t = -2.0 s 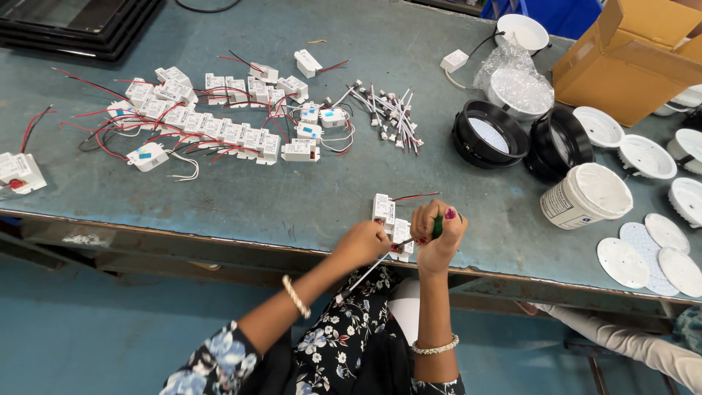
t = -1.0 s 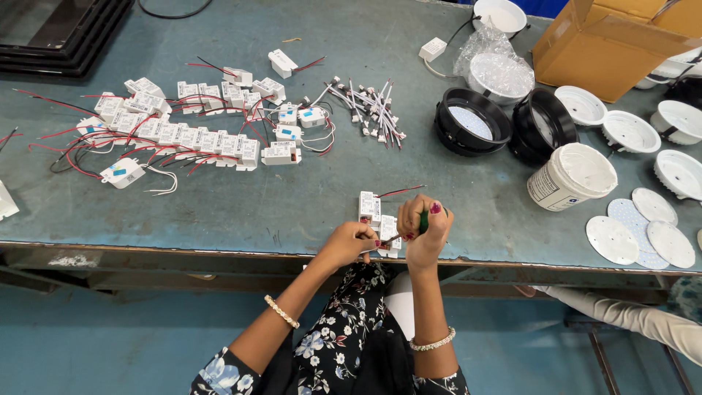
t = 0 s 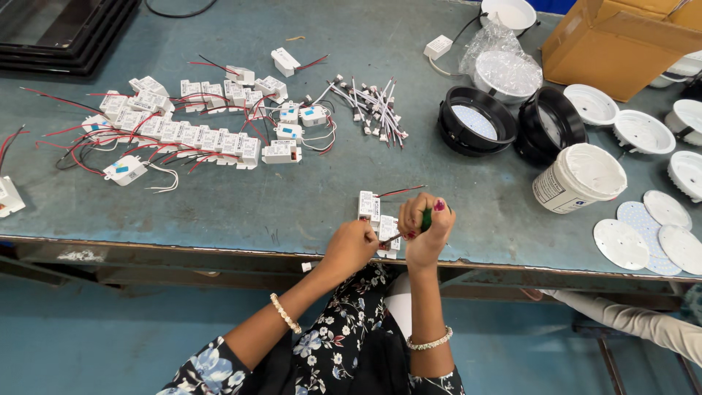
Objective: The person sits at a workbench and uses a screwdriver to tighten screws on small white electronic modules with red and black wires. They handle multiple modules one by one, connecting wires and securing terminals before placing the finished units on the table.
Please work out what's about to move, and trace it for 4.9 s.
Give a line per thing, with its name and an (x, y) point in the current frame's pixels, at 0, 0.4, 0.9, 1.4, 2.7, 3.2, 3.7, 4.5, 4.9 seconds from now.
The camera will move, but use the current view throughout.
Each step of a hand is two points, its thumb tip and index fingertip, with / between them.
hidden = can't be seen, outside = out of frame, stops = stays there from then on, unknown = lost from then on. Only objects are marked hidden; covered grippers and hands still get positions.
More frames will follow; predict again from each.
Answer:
green-handled screwdriver: (416, 226) (421, 227) (421, 226) (429, 225) (437, 243) (429, 235) (425, 246) (418, 246) (410, 275)
white module with red and black wires: (389, 235) (389, 235) (389, 235) (389, 235) (259, 219) (32, 179) (59, 168) stops
short white connector cable: (329, 260) (325, 260) (326, 260) hidden (234, 286) (11, 256) (41, 221) stops
short white connector cable: hidden hidden hidden hidden hidden hidden hidden (342, 138) (327, 238)
left hand: (374, 242)/(370, 246) (371, 243)/(370, 247) (375, 244)/(367, 254) (375, 244)/(369, 250) (230, 237)/(242, 234) (16, 187)/(16, 192) (311, 166)/(309, 152) (347, 164)/(342, 158) (303, 265)/(313, 249)
right hand: (441, 202)/(421, 225) (451, 205)/(427, 228) (447, 203)/(425, 227) (469, 197)/(440, 221) (410, 223)/(414, 248) (403, 226)/(409, 247) (409, 236)/(408, 258) (404, 236)/(403, 258) (394, 250)/(386, 240)

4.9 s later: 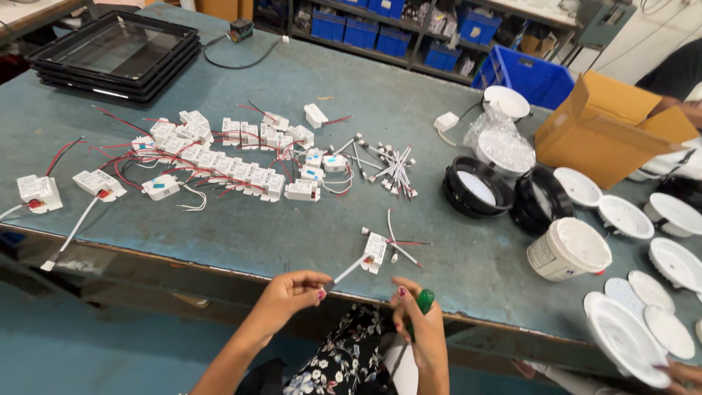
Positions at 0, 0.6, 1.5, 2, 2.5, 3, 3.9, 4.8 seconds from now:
green-handled screwdriver: (417, 318) (417, 316) (410, 312) (411, 316) (411, 323) (403, 325) (395, 316) (391, 319)
short white connector cable: (344, 273) (380, 296) (377, 302) (379, 309) (351, 327) (370, 319) (375, 296) (361, 315)
left hand: (320, 296)/(330, 283) (367, 306)/(371, 294) (376, 300)/(379, 297) (378, 309)/(379, 309) (374, 309)/(377, 311) (369, 322)/(370, 323) (369, 294)/(375, 295) (359, 315)/(357, 319)
right hand: (404, 292)/(396, 283) (399, 291)/(396, 288) (387, 296)/(385, 293) (390, 300)/(387, 307) (390, 307)/(384, 302) (385, 308)/(383, 311) (388, 293)/(386, 296) (369, 308)/(368, 312)

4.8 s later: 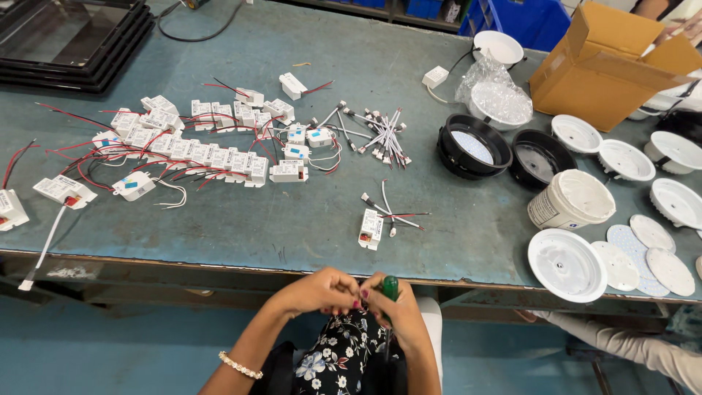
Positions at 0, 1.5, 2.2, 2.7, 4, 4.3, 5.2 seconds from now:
green-handled screwdriver: (389, 301) (406, 246) (408, 247) (406, 246) (400, 246) stops
short white connector cable: (358, 300) (322, 269) stops
left hand: (356, 300)/(354, 303) (355, 265)/(352, 259) (355, 266)/(350, 262) (355, 266)/(351, 262) (356, 265)/(352, 262) stops
right hand: (365, 292)/(364, 295) (428, 224)/(414, 248) (428, 227)/(416, 249) (424, 227)/(415, 250) (411, 224)/(408, 249) (409, 226)/(406, 251) (405, 218)/(403, 245)

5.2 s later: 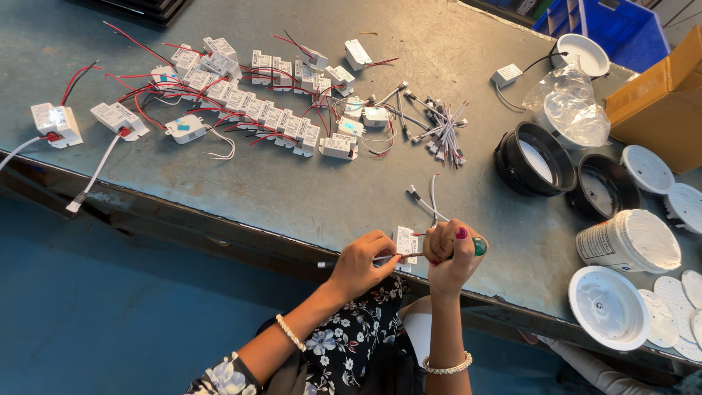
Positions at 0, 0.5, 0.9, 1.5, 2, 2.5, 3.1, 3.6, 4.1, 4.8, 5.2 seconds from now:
green-handled screwdriver: (448, 250) (448, 248) (451, 247) (447, 246) (445, 246) (446, 246) (447, 246) (449, 244) (453, 247) (454, 238) (456, 232)
white module with red and black wires: (405, 247) (405, 247) (405, 247) (405, 247) (405, 247) (405, 247) (405, 247) (405, 247) (405, 247) (324, 200) (146, 142)
short white connector cable: (355, 261) (372, 264) (368, 268) (376, 266) (373, 263) (350, 262) (350, 261) (352, 263) (347, 257) (292, 266) (114, 202)
left hand: (397, 258)/(391, 255) (384, 256)/(383, 248) (393, 260)/(394, 252) (395, 263)/(394, 258) (389, 265)/(390, 255) (387, 252)/(386, 251) (392, 251)/(384, 254) (392, 252)/(385, 255) (386, 250)/(380, 255) (303, 205)/(312, 212) (141, 144)/(132, 148)
right hand: (465, 228)/(452, 254) (460, 224)/(450, 251) (461, 224)/(450, 249) (456, 221)/(445, 247) (454, 222)/(445, 247) (455, 222)/(447, 248) (452, 222)/(445, 247) (453, 220)/(447, 247) (468, 221)/(459, 244) (444, 233)/(449, 250) (444, 229)/(446, 244)

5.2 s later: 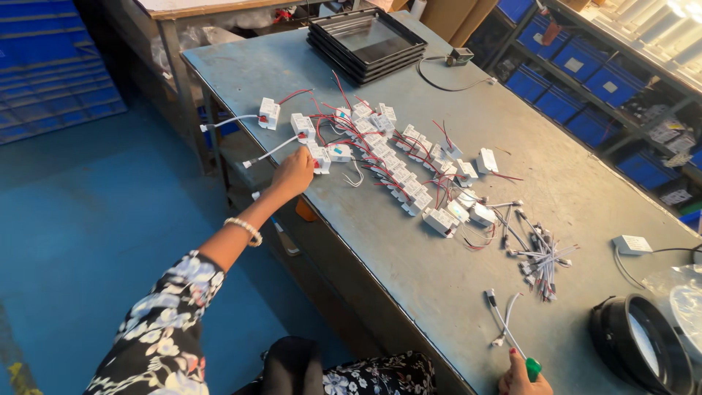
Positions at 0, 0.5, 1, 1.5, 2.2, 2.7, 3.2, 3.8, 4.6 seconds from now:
green-handled screwdriver: (525, 360) (526, 360) (526, 358) (531, 360) (525, 367) (522, 366) (524, 392) outside (473, 380)
white module with red and black wires: (303, 127) (301, 124) (288, 122) (283, 127) stops
white module with red and black wires: (318, 158) (317, 150) (317, 150) (315, 157) (300, 138) stops
white module with red and black wires: (441, 223) (441, 223) (441, 223) (441, 223) (441, 223) (442, 228) (459, 337) (465, 322) (465, 322)
short white connector cable: (273, 150) (266, 160) (244, 143) (241, 133) stops
short white connector cable: (276, 185) (269, 163) (261, 140) stops
short white connector cable: (501, 320) (501, 320) (501, 320) (501, 320) (501, 320) (501, 320) (501, 320) (500, 303) (450, 339)
left hand: (312, 158)/(305, 158) (320, 141)/(307, 117) (298, 128)/(302, 121) (326, 169)/(323, 150) (348, 179)/(357, 172) (431, 234)/(448, 222) (455, 333)/(468, 341) (539, 333)/(548, 339) (455, 339)/(457, 339)
right hand: (514, 350)/(510, 366) (513, 353)/(509, 364) (515, 351)/(510, 366) (518, 351)/(512, 360) (513, 358)/(510, 372) (512, 358)/(508, 374) (522, 359)/(516, 375) (535, 369)/(525, 375) (468, 345)/(463, 340)

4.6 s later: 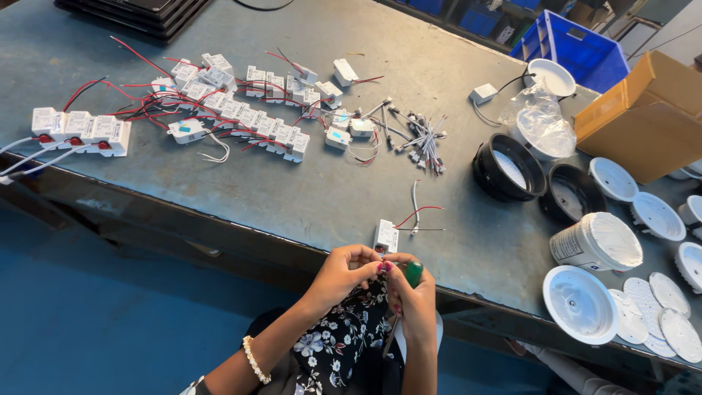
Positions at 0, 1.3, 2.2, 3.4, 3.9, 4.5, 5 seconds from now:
green-handled screwdriver: (406, 292) (431, 255) (427, 252) (417, 248) (421, 249) (428, 251) (428, 247)
short white connector cable: (375, 267) (339, 260) stops
left hand: (379, 266)/(381, 263) (375, 258)/(371, 252) stops
right hand: (390, 265)/(385, 262) (475, 245)/(443, 259) (473, 240)/(442, 255) (456, 231)/(435, 249) (461, 233)/(438, 251) (472, 234)/(446, 251) (468, 230)/(443, 246)

